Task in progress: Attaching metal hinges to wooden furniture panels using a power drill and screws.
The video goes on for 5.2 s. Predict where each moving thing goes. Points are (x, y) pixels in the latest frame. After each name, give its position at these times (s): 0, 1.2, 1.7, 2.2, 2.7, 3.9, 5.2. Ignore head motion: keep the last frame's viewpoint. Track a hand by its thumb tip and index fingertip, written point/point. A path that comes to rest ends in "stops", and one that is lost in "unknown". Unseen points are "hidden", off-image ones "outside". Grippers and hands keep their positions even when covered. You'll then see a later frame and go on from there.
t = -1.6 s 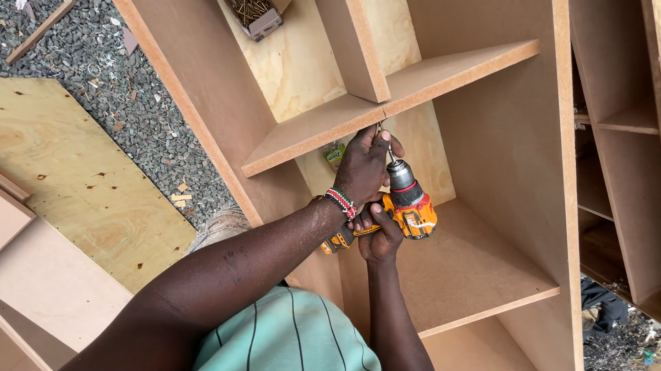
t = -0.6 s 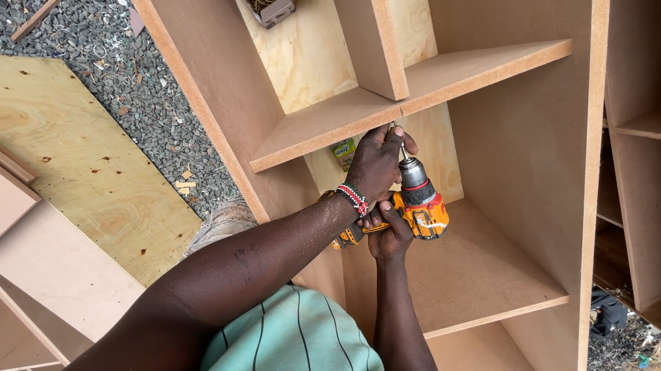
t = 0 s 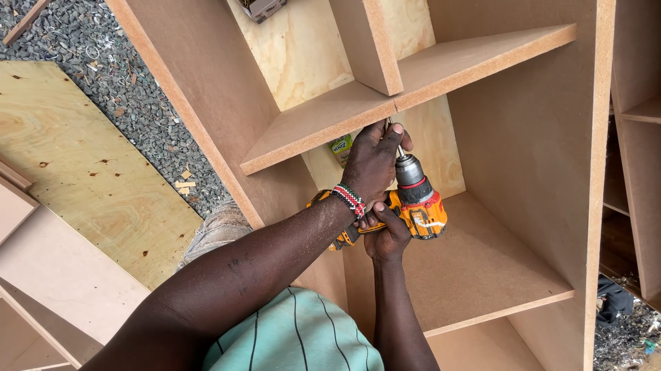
orange cordless drill: (417, 203) (419, 201) (403, 185) (400, 184) (413, 205) (404, 204) (403, 202)
brass screw: (389, 122) (389, 116) (376, 102) (369, 105) (382, 126) (373, 133) (371, 129)
brass screw: hidden hidden (404, 219) (410, 235) hidden hidden hidden
left hand: (396, 125)/(409, 143) (418, 187)/(431, 165) (411, 224)/(422, 190) (418, 241)/(433, 203) (357, 101)/(378, 76) (356, 89)/(359, 86) (350, 82)/(350, 80)
right hand: (376, 207)/(373, 214) (389, 191)/(379, 180) (399, 195)/(392, 186) (384, 184)/(380, 177) (376, 200)/(374, 193) (365, 197)/(363, 193) (360, 196)/(360, 194)

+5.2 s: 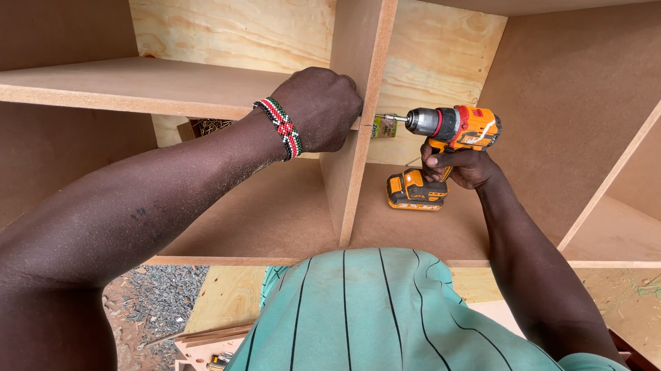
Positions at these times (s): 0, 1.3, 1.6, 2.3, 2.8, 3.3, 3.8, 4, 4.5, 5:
orange cordless drill: (462, 128) (457, 125) (455, 126) (449, 131) (447, 130) (446, 125) (441, 122) (438, 113) (495, 119) (531, 145)
brass screw: hidden hidden hidden hidden hidden hidden hidden hidden (303, 127) (414, 196)
left hand: (333, 124)/(331, 121) (336, 122)/(338, 115) (336, 121)/(338, 115) (337, 123)/(338, 116) (339, 127)/(340, 117) (334, 127)/(336, 115) (328, 121)/(326, 120) (334, 113)/(326, 106) (314, 143)/(322, 135) (424, 170)/(441, 156)
right hand: (428, 162)/(427, 159) (427, 162)/(419, 155) (424, 162)/(416, 153) (419, 169)/(409, 163) (419, 169)/(407, 162) (414, 161)/(410, 161) (409, 155)/(402, 149) (409, 147)/(400, 143) (463, 151)/(451, 145) (485, 174)/(473, 155)

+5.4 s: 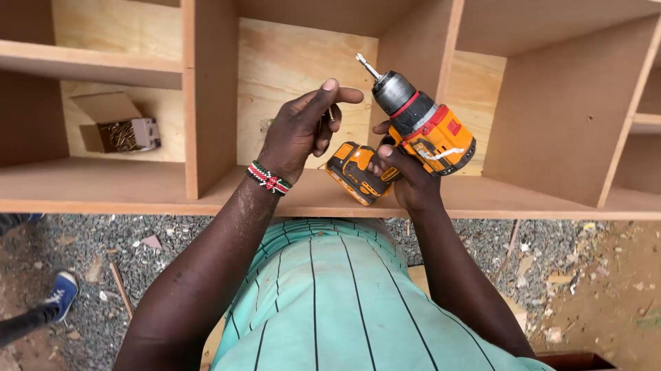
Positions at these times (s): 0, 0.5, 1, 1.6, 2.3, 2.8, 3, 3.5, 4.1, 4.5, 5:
orange cordless drill: (428, 131) (615, 250) (633, 249) (593, 241) outside outside outside outside outside outside (543, 112)
brass screw: (330, 112) (596, 109) (639, 156) (591, 135) outside outside outside outside outside (604, 196) hidden
left hand: (331, 83)/(355, 91) (614, 120)/(602, 144) (660, 141)/(643, 161) (603, 140)/(598, 161) outside outside outside outside outside (627, 200)/(616, 188) (512, 148)/(512, 145)
right hand: (381, 152)/(378, 128) (561, 230)/(550, 209) (593, 244)/(575, 227) (588, 230)/(557, 251) outside outside outside outside outside outside (534, 90)/(522, 100)

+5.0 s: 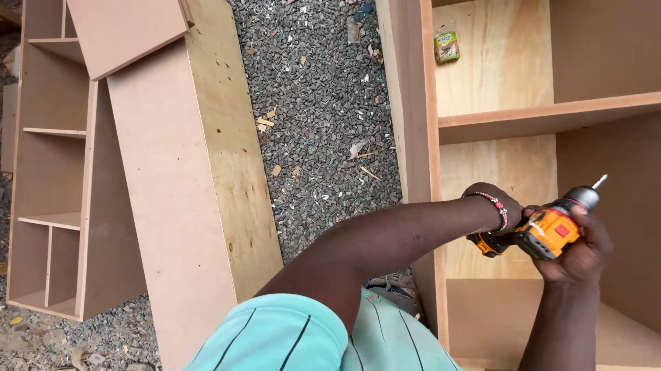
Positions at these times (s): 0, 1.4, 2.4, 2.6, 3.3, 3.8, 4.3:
orange cordless drill: (549, 227) (482, 241) hidden hidden hidden hidden hidden
left hand: (479, 236)/(482, 238) (515, 189)/(536, 174) (230, 252)/(219, 212) (193, 286)/(180, 253) (180, 300)/(169, 275) (196, 286)/(194, 263) (147, 347)/(140, 330)
right hand: (574, 211)/(552, 212) (532, 179)/(571, 160) (236, 228)/(221, 198) (190, 270)/(176, 246) (170, 294)/(157, 278) (191, 283)/(175, 265) (141, 349)/(147, 318)

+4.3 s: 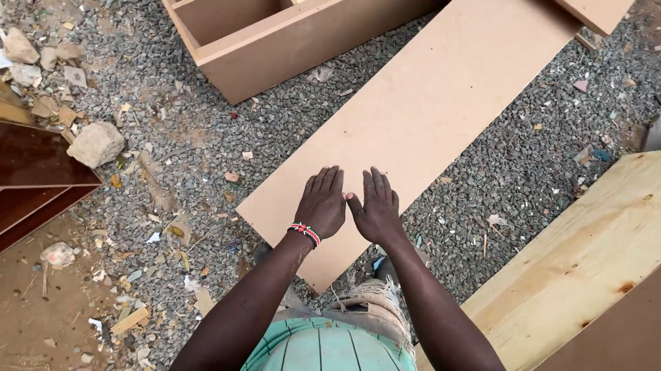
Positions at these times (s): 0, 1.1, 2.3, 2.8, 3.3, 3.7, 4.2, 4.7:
small loose MDF panel: hidden hidden (319, 84) (319, 84) (319, 84) (337, 82) (359, 94) (334, 40)
left hand: (343, 196)/(342, 173) (296, 147)/(299, 132) (231, 67)/(239, 61) unknown
right hand: (350, 196)/(365, 174) (295, 138)/(306, 128) (269, 132)/(289, 144) (286, 141)/(307, 147) (368, 153)/(378, 156) (379, 174)/(378, 175) (384, 196)/(397, 194) (351, 151)/(359, 155)

